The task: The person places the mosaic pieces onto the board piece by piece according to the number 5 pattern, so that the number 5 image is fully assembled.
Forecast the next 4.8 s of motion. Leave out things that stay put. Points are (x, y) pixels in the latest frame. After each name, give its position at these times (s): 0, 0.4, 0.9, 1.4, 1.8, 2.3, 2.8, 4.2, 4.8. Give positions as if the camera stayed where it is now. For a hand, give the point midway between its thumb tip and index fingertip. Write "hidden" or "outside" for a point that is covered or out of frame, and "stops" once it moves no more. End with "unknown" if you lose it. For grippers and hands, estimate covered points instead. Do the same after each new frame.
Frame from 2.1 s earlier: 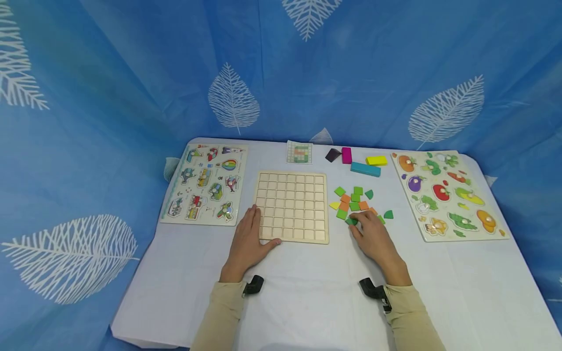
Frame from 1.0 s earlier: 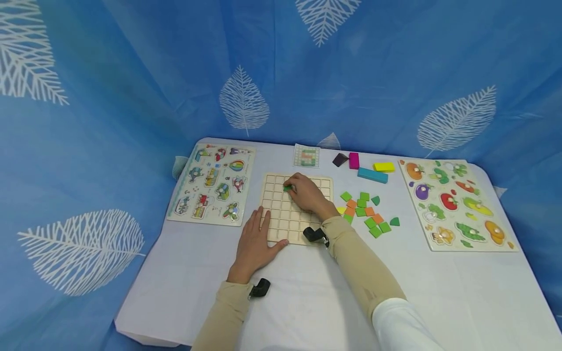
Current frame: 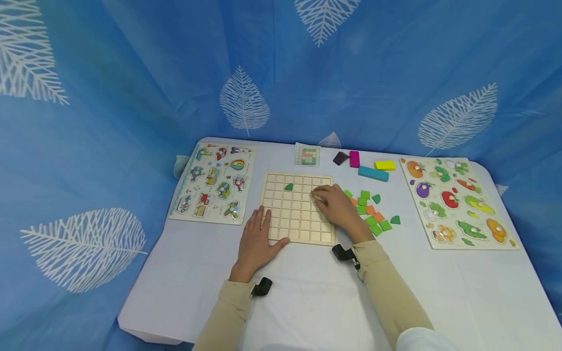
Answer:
orange square tile: (378, 217) (380, 215) (382, 212) (380, 208) (336, 204) (289, 193) stops
right hand: (315, 197) (376, 215) (384, 212) (383, 210) (336, 203) (289, 196) (287, 198) (370, 208) (376, 210)

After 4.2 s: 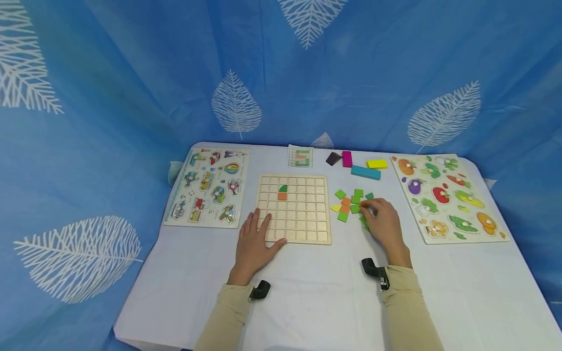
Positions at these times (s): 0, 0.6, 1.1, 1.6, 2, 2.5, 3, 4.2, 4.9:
orange square tile: (364, 207) (365, 204) (365, 203) (365, 203) (315, 202) (281, 203) stops
orange square tile: (344, 209) (344, 209) (344, 209) (344, 209) (344, 209) (344, 209) (344, 209) (351, 213) (355, 224)
right hand: (363, 207) (369, 208) (370, 207) (366, 205) (317, 205) (283, 208) (282, 208) (353, 215) (357, 226)

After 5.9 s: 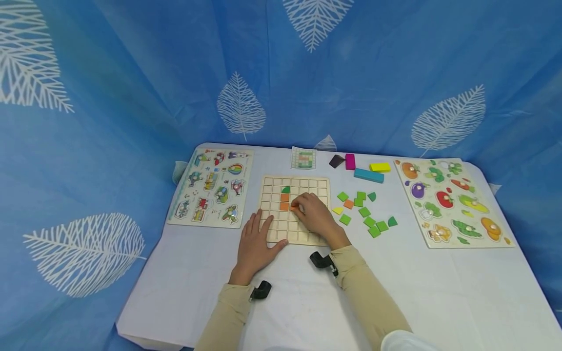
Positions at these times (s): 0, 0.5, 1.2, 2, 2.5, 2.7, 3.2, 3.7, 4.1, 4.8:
orange square tile: (349, 205) (349, 205) (348, 205) (349, 208) (307, 209) stops
right hand: (294, 209) (293, 208) (344, 206) (352, 210) (309, 210) (304, 209) (305, 210) (315, 213) (344, 220) (342, 215)

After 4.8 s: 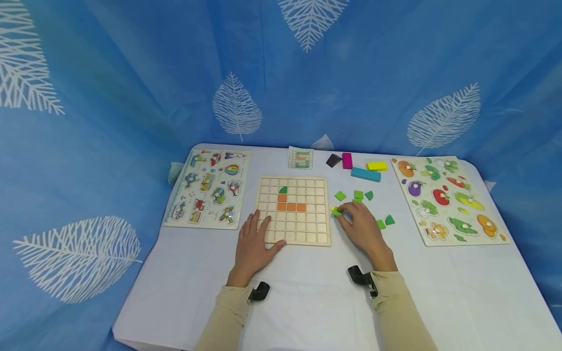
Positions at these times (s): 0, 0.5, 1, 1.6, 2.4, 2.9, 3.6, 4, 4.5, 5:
light green square tile: (336, 213) (300, 194) (292, 191) stops
light green square tile: (340, 196) (340, 196) (340, 196) (340, 196) (340, 196) (342, 196) (315, 192) (302, 191) stops
right hand: (340, 215) (301, 194) (292, 191) (293, 192) (340, 197) (346, 198) (317, 193) (303, 193) (303, 192) (335, 198)

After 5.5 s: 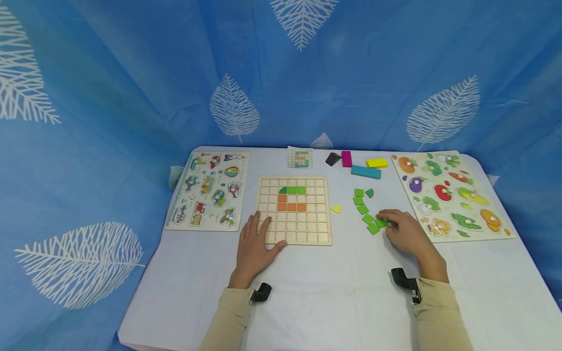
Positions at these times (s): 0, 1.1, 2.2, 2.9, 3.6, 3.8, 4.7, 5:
light green square tile: (381, 222) (316, 193) (310, 191) stops
yellow quarter-circle tile: (336, 209) hidden (336, 209) (337, 209) (310, 207) stops
right hand: (386, 221) (319, 193) (341, 210) (338, 210) (312, 208) (311, 210) (374, 232) (372, 231)

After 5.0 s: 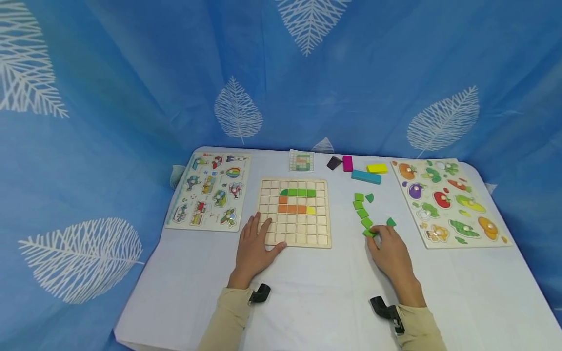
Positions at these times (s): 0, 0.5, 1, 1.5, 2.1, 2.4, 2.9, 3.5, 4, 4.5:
light green square tile: (369, 233) (315, 220) stops
light green square tile: (367, 223) (367, 223) (367, 223) (367, 223) (366, 222) (349, 225) (314, 229) stops
right hand: (372, 234) (317, 223) (312, 223) (355, 224) (372, 226) (354, 228) (317, 234) (314, 234) (386, 221) (381, 223)

